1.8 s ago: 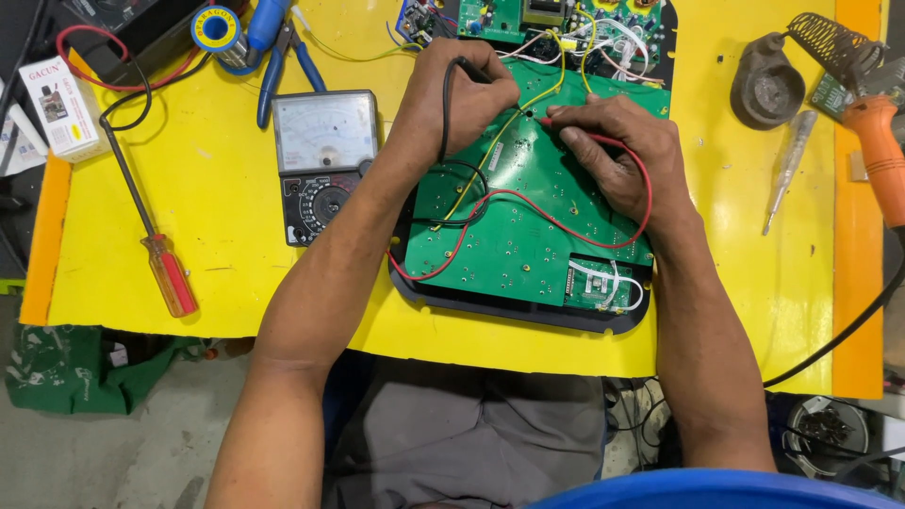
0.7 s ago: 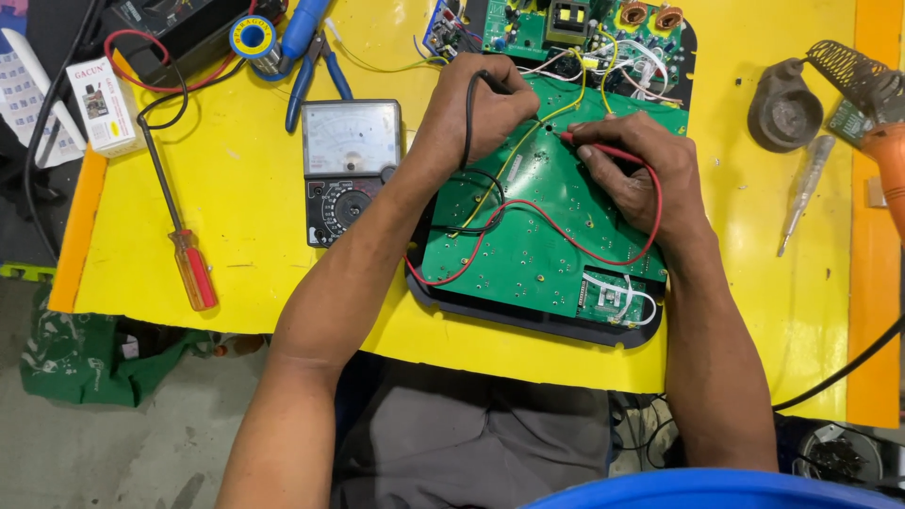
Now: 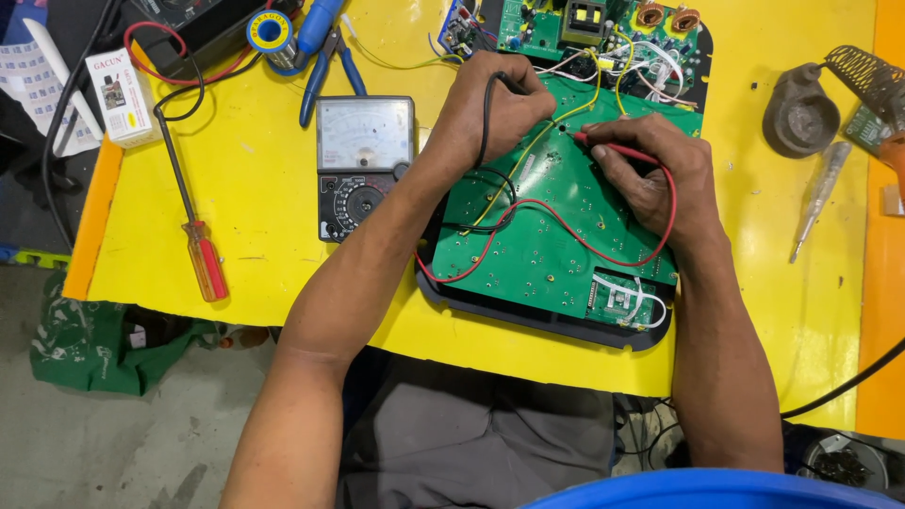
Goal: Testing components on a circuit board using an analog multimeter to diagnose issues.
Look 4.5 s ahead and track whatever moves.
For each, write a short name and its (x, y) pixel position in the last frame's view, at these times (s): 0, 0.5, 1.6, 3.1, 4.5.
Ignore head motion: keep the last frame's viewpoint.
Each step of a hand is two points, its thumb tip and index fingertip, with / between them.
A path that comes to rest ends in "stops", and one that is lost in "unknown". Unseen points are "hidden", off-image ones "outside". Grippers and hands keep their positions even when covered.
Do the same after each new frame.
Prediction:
red multimeter probe: (614, 147) (616, 143) (612, 143) (605, 158) (577, 171)
black multimeter probe: (518, 89) (519, 85) (518, 83) (524, 103) (491, 88)
left hand: (546, 100)/(540, 108) (547, 94)/(548, 100) (545, 98)/(547, 108) (545, 121)/(541, 132) (515, 100)/(505, 116)
right hand: (595, 150)/(588, 137) (597, 146)/(590, 133) (593, 144)/(586, 133) (585, 163)/(580, 152) (561, 178)/(552, 154)

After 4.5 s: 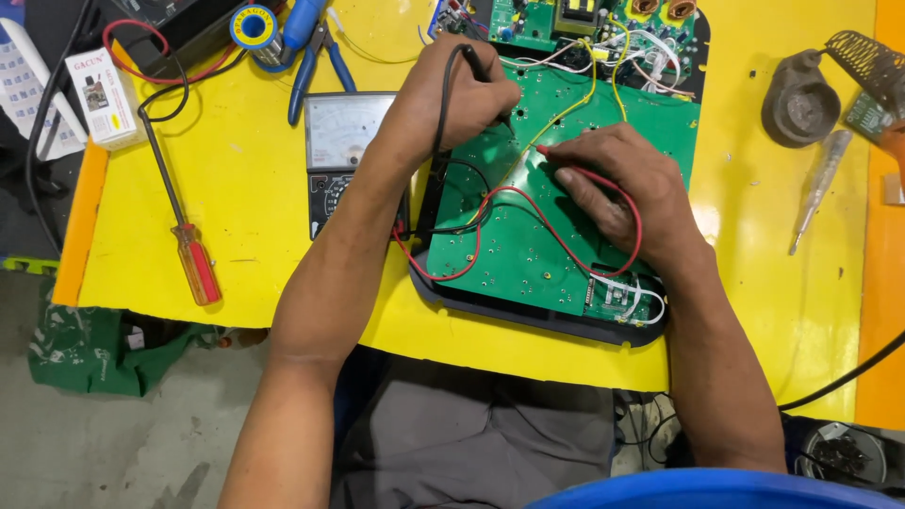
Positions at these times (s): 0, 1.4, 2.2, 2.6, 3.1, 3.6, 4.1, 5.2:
red multimeter probe: (574, 167) (561, 170) (566, 171) (594, 181) (708, 118) (726, 116) (714, 131) (756, 135)
black multimeter probe: (485, 82) (504, 99) (483, 87) (502, 126) (541, 121) (566, 147) (572, 140) (583, 149)
left hand: (510, 94)/(500, 111) (519, 116)/(514, 115) (502, 108)/(503, 120) (519, 152)/(518, 161) (575, 139)/(572, 133) (589, 156)/(603, 144) (587, 151)/(602, 134) (605, 156)/(608, 151)
right hand: (557, 174)/(548, 149) (550, 176)/(534, 153) (553, 173)/(537, 156) (579, 187)/(569, 176) (682, 96)/(680, 102) (702, 103)/(718, 92) (665, 131)/(712, 126) (731, 106)/(714, 124)

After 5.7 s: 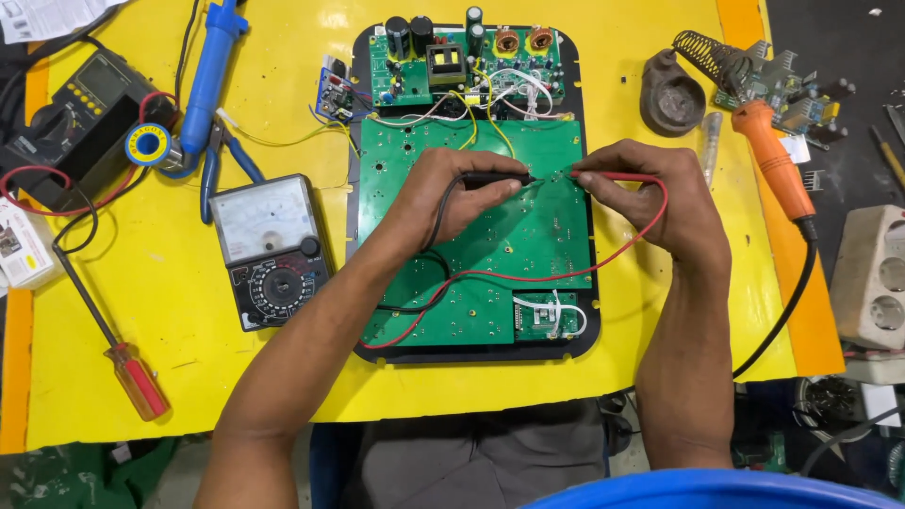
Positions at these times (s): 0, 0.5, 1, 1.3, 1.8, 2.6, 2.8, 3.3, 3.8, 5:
black multimeter probe: (496, 177) (506, 179) (509, 183) (509, 182) (508, 185) stops
left hand: (518, 184)/(530, 168) (529, 189)/(532, 169) (528, 191)/(533, 174) (529, 190)/(535, 175) (531, 193)/(534, 174) (526, 191)/(538, 170) (526, 190)/(538, 169) (528, 195)/(535, 176) (532, 199)/(538, 179) (532, 203)/(536, 176)

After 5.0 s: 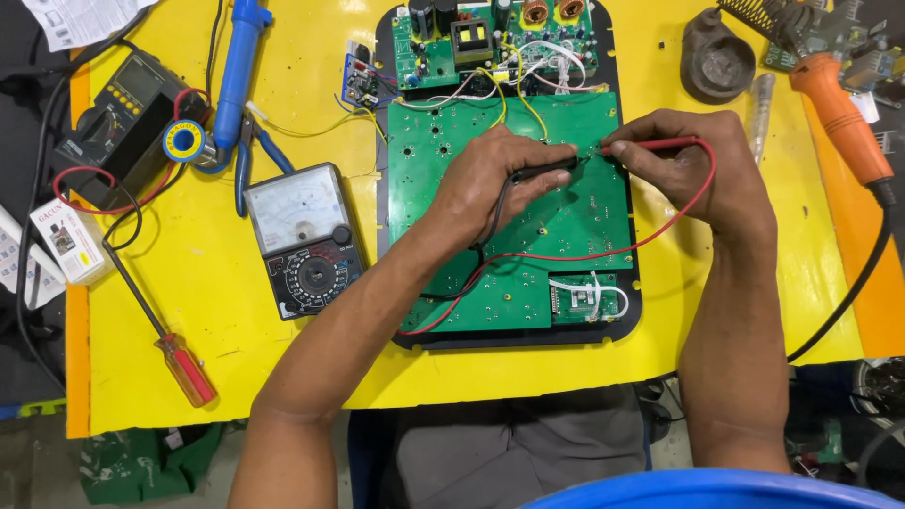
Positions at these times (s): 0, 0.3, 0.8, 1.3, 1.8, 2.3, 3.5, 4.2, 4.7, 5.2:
red multimeter probe: (643, 146) (645, 145) (646, 147) (642, 147) (683, 187) (679, 180) (654, 244) stops
black multimeter probe: (546, 168) (545, 167) (551, 169) (551, 175) (557, 203) stops
left hand: (570, 180)/(573, 151) (567, 179)/(572, 152) (571, 178)/(586, 151) (569, 185)/(579, 159) (581, 213)/(594, 196) (572, 221)/(589, 202) stops
right hand: (610, 151)/(610, 143) (614, 150)/(611, 145) (614, 153)/(613, 142) (612, 151)/(608, 146) (654, 200)/(645, 198) (644, 179)/(641, 173) (631, 225)/(631, 218) stops

